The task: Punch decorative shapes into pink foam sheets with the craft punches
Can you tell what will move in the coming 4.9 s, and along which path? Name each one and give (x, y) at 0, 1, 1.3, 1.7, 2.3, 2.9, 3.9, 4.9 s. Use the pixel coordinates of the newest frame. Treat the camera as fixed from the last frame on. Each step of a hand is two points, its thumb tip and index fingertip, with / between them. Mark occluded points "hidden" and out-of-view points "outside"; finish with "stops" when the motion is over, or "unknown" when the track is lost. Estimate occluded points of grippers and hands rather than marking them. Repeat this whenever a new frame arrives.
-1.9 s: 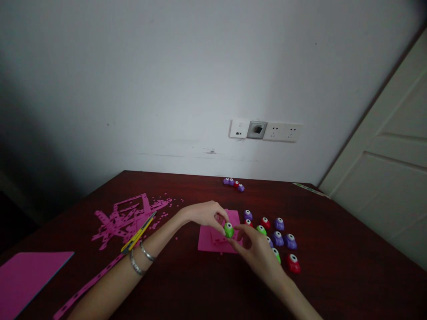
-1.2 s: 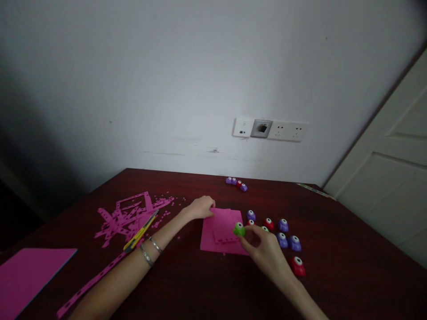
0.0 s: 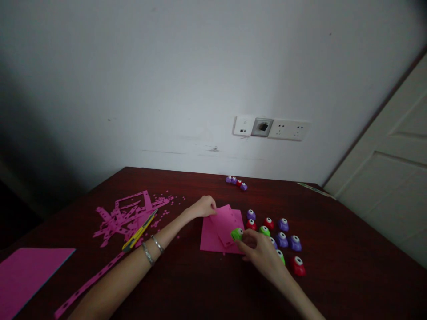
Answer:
green craft punch: (237, 234) (249, 226) (249, 227) (248, 227) (246, 229) (240, 234) (234, 242) (234, 243)
small punched pink foam sheet: (225, 225) (226, 207) (226, 207) (226, 207) (228, 209) (225, 217) (226, 229) (229, 229)
left hand: (216, 213)/(215, 215) (212, 208)/(210, 212) (212, 208)/(212, 212) (212, 209)/(212, 212) (214, 211)/(213, 214) (213, 220)/(211, 221) (221, 234)/(222, 216) (224, 234)/(230, 222)
right hand: (238, 240)/(239, 244) (247, 230)/(253, 237) (247, 230)/(253, 238) (246, 230)/(254, 239) (245, 231)/(251, 237) (240, 236)/(247, 243) (234, 250)/(240, 250) (237, 250)/(241, 252)

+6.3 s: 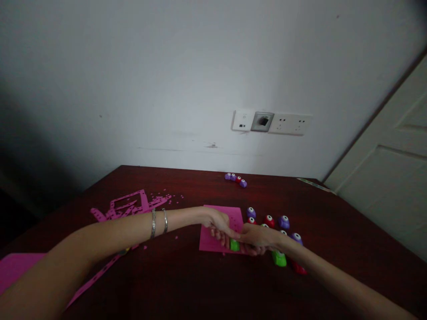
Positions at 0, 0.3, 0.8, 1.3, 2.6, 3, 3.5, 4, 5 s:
green craft punch: (235, 244) (235, 244) (234, 245) (234, 244) (234, 240) (233, 240) (230, 246) (257, 214) (269, 207)
small punched pink foam sheet: (234, 222) (234, 222) (234, 222) (234, 222) (226, 232) stops
left hand: (244, 242)/(227, 247) (243, 241)/(228, 243) (242, 241)/(225, 241) (242, 240)/(226, 235) (228, 233)/(228, 225) stops
right hand: (230, 236)/(247, 252) (227, 234)/(244, 252) (226, 233)/(244, 251) (233, 235)/(248, 252) (233, 245)/(241, 249) (234, 243)/(240, 249) (230, 253)/(236, 255) (254, 217)/(263, 226) (262, 204)/(267, 209)

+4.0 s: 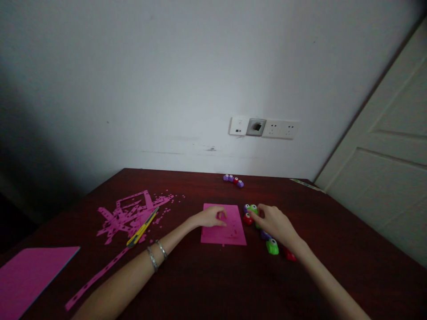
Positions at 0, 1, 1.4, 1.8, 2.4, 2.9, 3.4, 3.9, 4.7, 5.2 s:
green craft punch: (254, 210) (264, 204) stops
purple craft punch: (225, 178) (225, 178) (225, 178) (225, 178) (227, 177) (227, 177) (226, 177) (225, 200) (228, 209) (236, 209)
left hand: (227, 227)/(227, 219) (227, 227)/(227, 220) (227, 226)/(228, 219) (227, 215)/(228, 214) (227, 181)/(224, 179) (228, 181)/(225, 181) (227, 180)/(224, 181) (224, 206)/(222, 204) (228, 216)/(227, 212) (227, 221)/(237, 214)
right hand: (250, 210)/(258, 219) (257, 200)/(262, 205) (243, 236)/(242, 239) (245, 239)/(240, 237) (243, 239)/(240, 242) (243, 239)/(241, 245) (244, 234)/(238, 236) (233, 222)/(229, 209) (231, 223)/(229, 208) (232, 217)/(234, 206)

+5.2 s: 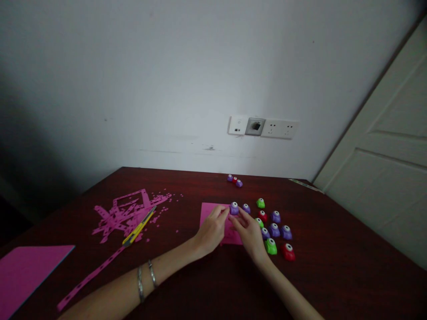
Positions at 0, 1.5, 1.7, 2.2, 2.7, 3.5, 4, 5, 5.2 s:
small punched pink foam sheet: (228, 228) (221, 222) (221, 222) (221, 222) (221, 222) (219, 214) (219, 215) (221, 217) (221, 221)
purple craft punch: (234, 208) (237, 222) (237, 222) (239, 226) (237, 230) (238, 229) (238, 229) (237, 232) (236, 234)
left hand: (225, 219)/(235, 213) (210, 223)/(208, 210) (210, 222)/(209, 209) (209, 221)/(208, 210) (211, 213)/(209, 210) (211, 205)/(209, 207) (212, 205)/(209, 207) (215, 209)/(212, 211) (216, 212)/(213, 213)
right hand: (230, 216)/(232, 205) (239, 227)/(239, 225) (237, 228)/(238, 228) (240, 230)/(242, 232) (240, 234)/(239, 234) (238, 232)/(243, 237) (238, 231)/(244, 237) (238, 233)/(244, 239) (236, 235)/(242, 241)

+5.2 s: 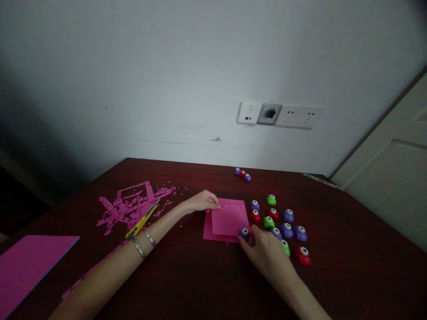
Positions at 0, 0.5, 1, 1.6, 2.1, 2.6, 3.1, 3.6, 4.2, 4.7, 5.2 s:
small punched pink foam sheet: (228, 220) (229, 222) (231, 227) (231, 227) (239, 216) (239, 216) (239, 216) (239, 216) (239, 216) (230, 221) (229, 222)
left hand: (223, 209)/(219, 209) (228, 221)/(234, 210) (230, 237)/(240, 220) (229, 237)/(239, 221) (233, 225)/(240, 218) (234, 208)/(229, 217) (250, 229)/(235, 238) (254, 237)/(233, 237) (251, 235)/(235, 238) (229, 227)/(228, 222) (226, 230)/(228, 222)
right hand: (244, 236)/(250, 241) (242, 237)/(248, 242) (248, 245)/(249, 245) (247, 245)/(247, 244) (248, 241)/(252, 244) (244, 227)/(258, 241) (240, 231)/(257, 244) (238, 231)/(253, 242) (242, 231)/(252, 243) (241, 230)/(254, 242) (238, 241)/(246, 245)

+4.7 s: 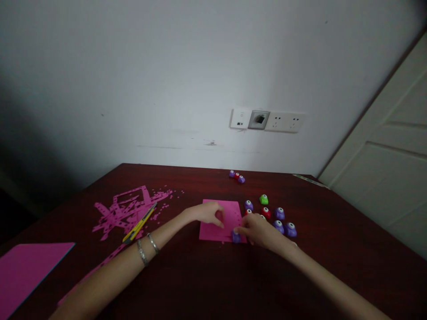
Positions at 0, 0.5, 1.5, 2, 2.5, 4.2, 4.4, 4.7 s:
purple craft punch: (236, 236) (236, 234) (279, 197) stops
purple craft punch: (232, 174) (232, 174) (232, 174) (232, 174) (232, 174) (232, 172) (231, 172) (227, 166)
left hand: (224, 226)/(223, 221) (221, 230)/(223, 221) (221, 230)/(223, 222) (221, 231)/(223, 222) (221, 230)/(223, 221) (233, 176)/(232, 175) (234, 176)/(232, 175) (228, 170)/(227, 168)
right hand: (235, 228)/(247, 239) (233, 239)/(241, 242) (274, 199)/(282, 206) (277, 201)/(285, 208) (261, 211)/(262, 214) (247, 235)/(245, 241) (247, 234)/(246, 241) (249, 231)/(245, 235)

